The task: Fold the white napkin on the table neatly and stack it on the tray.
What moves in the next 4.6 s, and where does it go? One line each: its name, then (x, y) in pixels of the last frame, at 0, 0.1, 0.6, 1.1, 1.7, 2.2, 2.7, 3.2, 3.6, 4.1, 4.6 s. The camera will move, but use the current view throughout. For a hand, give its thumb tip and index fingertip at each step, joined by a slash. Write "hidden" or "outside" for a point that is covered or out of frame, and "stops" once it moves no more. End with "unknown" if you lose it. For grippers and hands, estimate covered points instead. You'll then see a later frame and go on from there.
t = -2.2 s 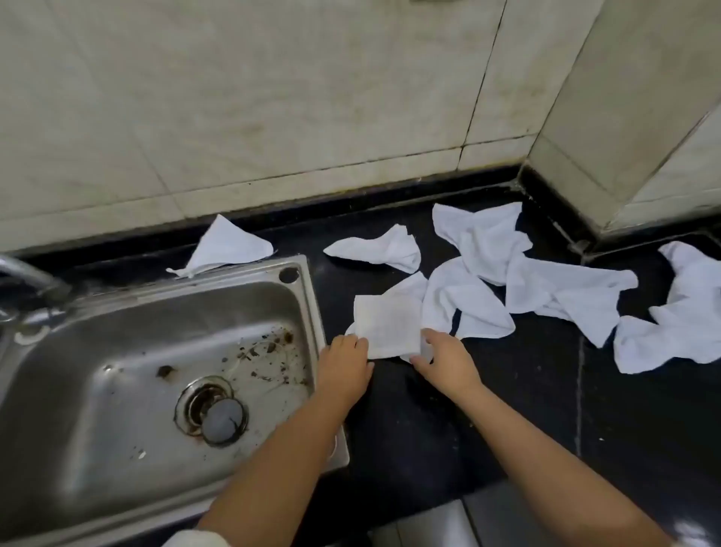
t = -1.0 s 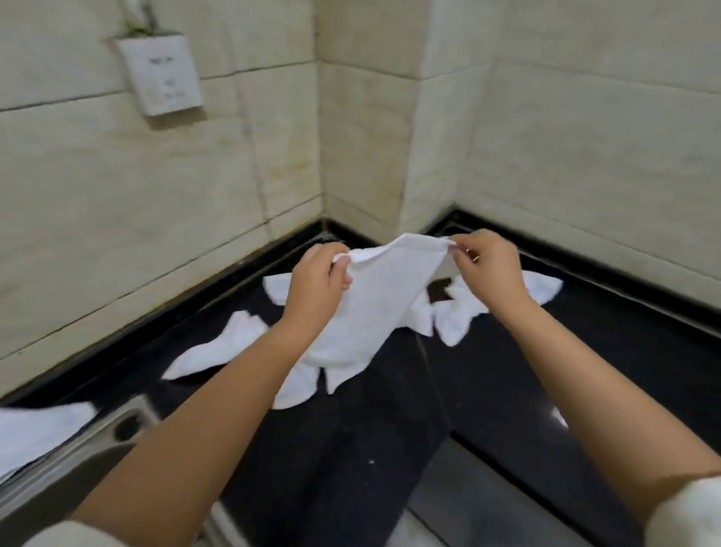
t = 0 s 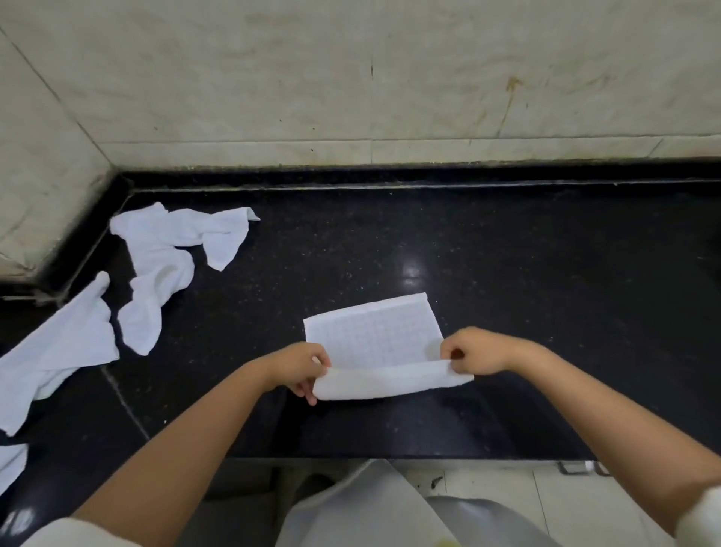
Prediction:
white napkin: (381, 347) (382, 343) (375, 328) (375, 329) (368, 316) (371, 316) (355, 311) (329, 318) (327, 320) (327, 321) (477, 332)
left hand: (324, 367)/(331, 371) (320, 352)/(326, 357) (310, 314)/(310, 317) (310, 316)/(309, 319) (300, 391)/(309, 372) (363, 323)/(341, 297) (339, 312)/(317, 287) (262, 359)/(247, 342) (272, 360)/(263, 344) (330, 366)/(324, 348) (447, 330)/(433, 337)
right hand: (456, 363)/(455, 371) (445, 340)/(439, 348) (430, 288)/(420, 296) (430, 290)/(420, 295) (441, 344)/(433, 339) (434, 326)/(442, 333) (392, 306)/(398, 306) (326, 347)/(319, 347) (327, 373)/(313, 361) (381, 366)/(369, 361) (494, 350)/(495, 316)

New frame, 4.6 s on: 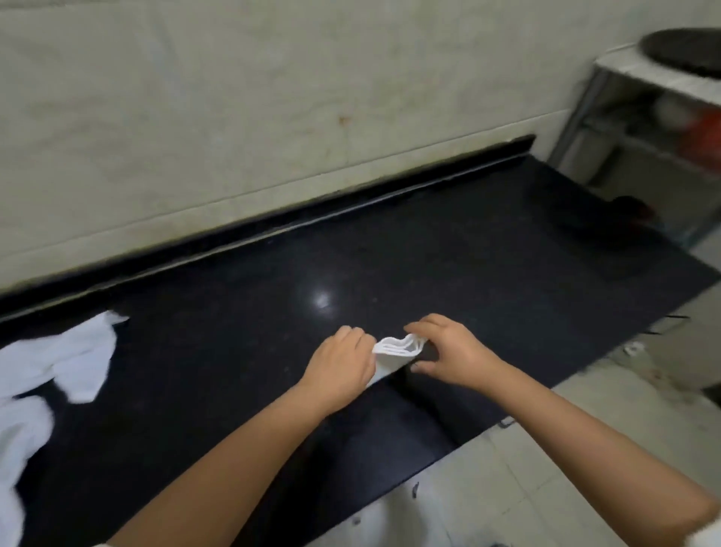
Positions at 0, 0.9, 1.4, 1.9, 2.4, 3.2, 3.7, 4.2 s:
white napkin: (392, 354) outside outside outside outside hidden hidden hidden
left hand: (368, 360)/(359, 371) outside outside outside/(718, 63) outside outside unknown
right hand: (413, 359)/(403, 328) outside outside outside outside outside outside outside

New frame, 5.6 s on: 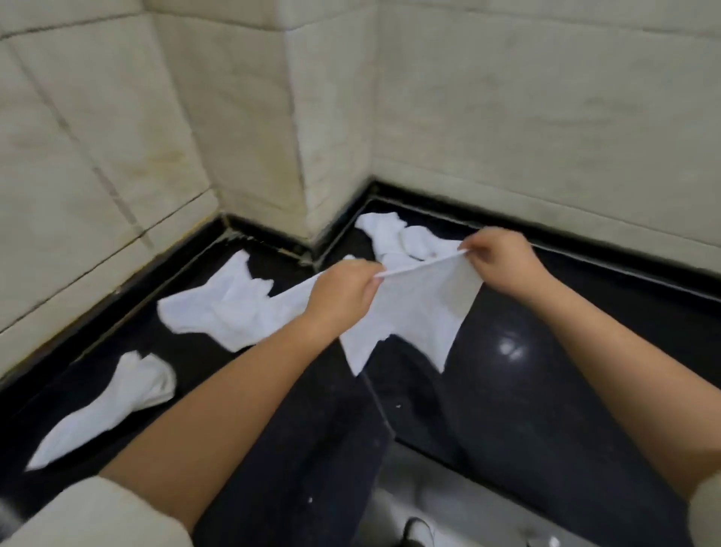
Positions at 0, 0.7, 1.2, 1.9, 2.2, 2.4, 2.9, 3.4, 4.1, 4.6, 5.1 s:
white napkin: (413, 307) (585, 418) (564, 403) (561, 400) (561, 401) (573, 378) (584, 385) (588, 383) (589, 382) (554, 372) (555, 372)
left hand: (383, 269)/(376, 281) (517, 409)/(514, 406) (504, 352)/(497, 352) (492, 352)/(489, 354) (495, 348)/(493, 342) (503, 327)/(502, 322) (502, 407)/(506, 407) (562, 382)/(540, 345) (551, 374)/(535, 339) (458, 370)/(442, 344) (478, 373)/(471, 346)
right hand: (471, 251)/(457, 249) (662, 479)/(648, 481) (640, 393)/(627, 396) (629, 385)/(615, 380) (620, 388)/(609, 379) (639, 367)/(627, 368) (661, 437)/(639, 422) (657, 428)/(666, 438) (648, 399)/(648, 392) (528, 389)/(520, 379) (553, 420)/(534, 407)

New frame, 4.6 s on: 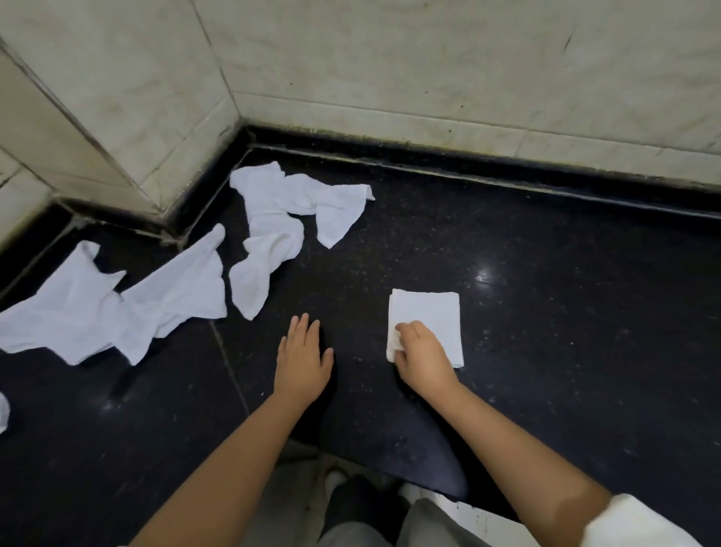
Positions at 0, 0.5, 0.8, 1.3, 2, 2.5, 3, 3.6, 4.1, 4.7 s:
white napkin: (426, 326) (421, 329) (420, 328) (543, 369) hidden hidden hidden hidden hidden hidden
left hand: (328, 342)/(313, 314) (347, 341)/(342, 311) (408, 368)/(405, 354) (478, 356)/(483, 356) unknown
right hand: (404, 347)/(400, 337) (423, 380)/(409, 367) (465, 417)/(450, 392) (583, 392)/(563, 380) unknown

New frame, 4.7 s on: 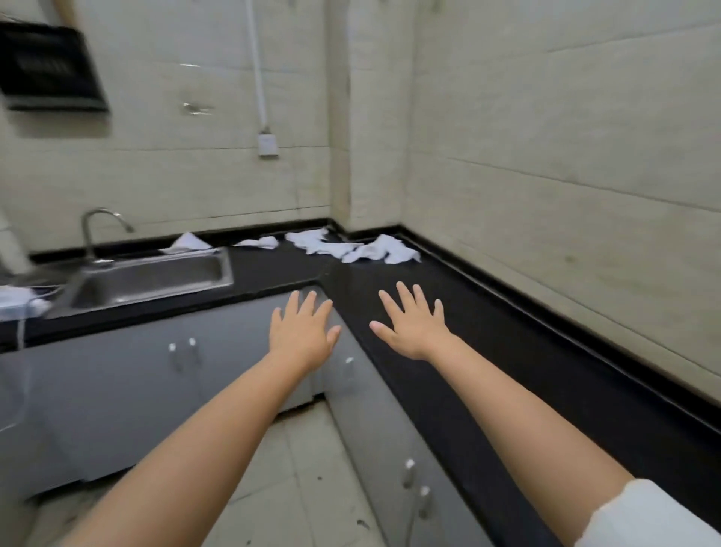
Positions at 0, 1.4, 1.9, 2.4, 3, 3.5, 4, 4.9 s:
white napkin: (328, 247) (328, 247) (313, 248) (314, 248) (308, 241) (333, 266) (329, 271) (406, 216)
left hand: (337, 320)/(328, 293) (302, 239)/(303, 233) (312, 251)/(312, 251) (303, 266)/(304, 257) (293, 248)/(295, 248) (317, 255)/(320, 255) (303, 255)/(304, 258) (373, 207)/(376, 211)
right hand: (371, 321)/(380, 290) (322, 240)/(332, 235) (329, 265)/(331, 257) (333, 254)/(335, 257) (321, 240)/(321, 243) (347, 267)/(343, 265) (338, 248)/(340, 246) (419, 208)/(422, 209)

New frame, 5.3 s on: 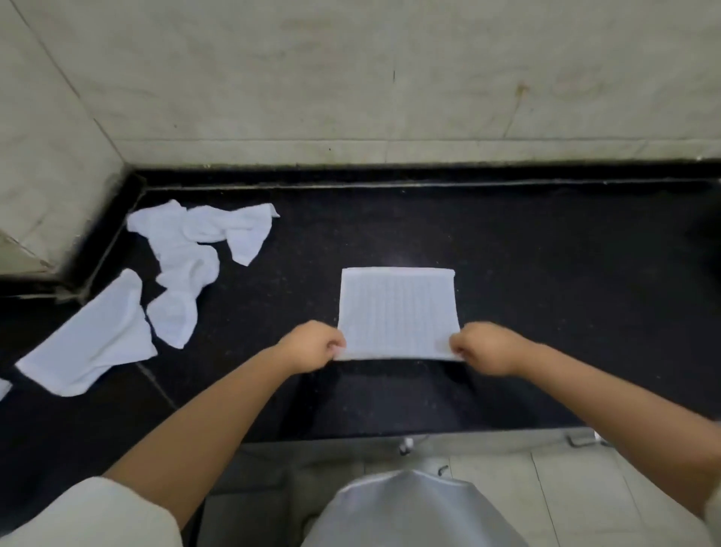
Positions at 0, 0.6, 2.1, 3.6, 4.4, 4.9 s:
white napkin: (398, 315) (416, 328) (417, 313) (374, 308) (373, 312) (525, 351)
left hand: (332, 345)/(338, 350) (350, 306)/(353, 310) (353, 356)/(361, 346) (329, 351)/(326, 328) (372, 369)/(370, 343) (456, 369)/(479, 350)
right hand: (470, 351)/(466, 355) (470, 301)/(464, 303) (480, 327)/(477, 325) (382, 316)/(379, 311) (418, 343)/(408, 335) (551, 358)/(535, 347)

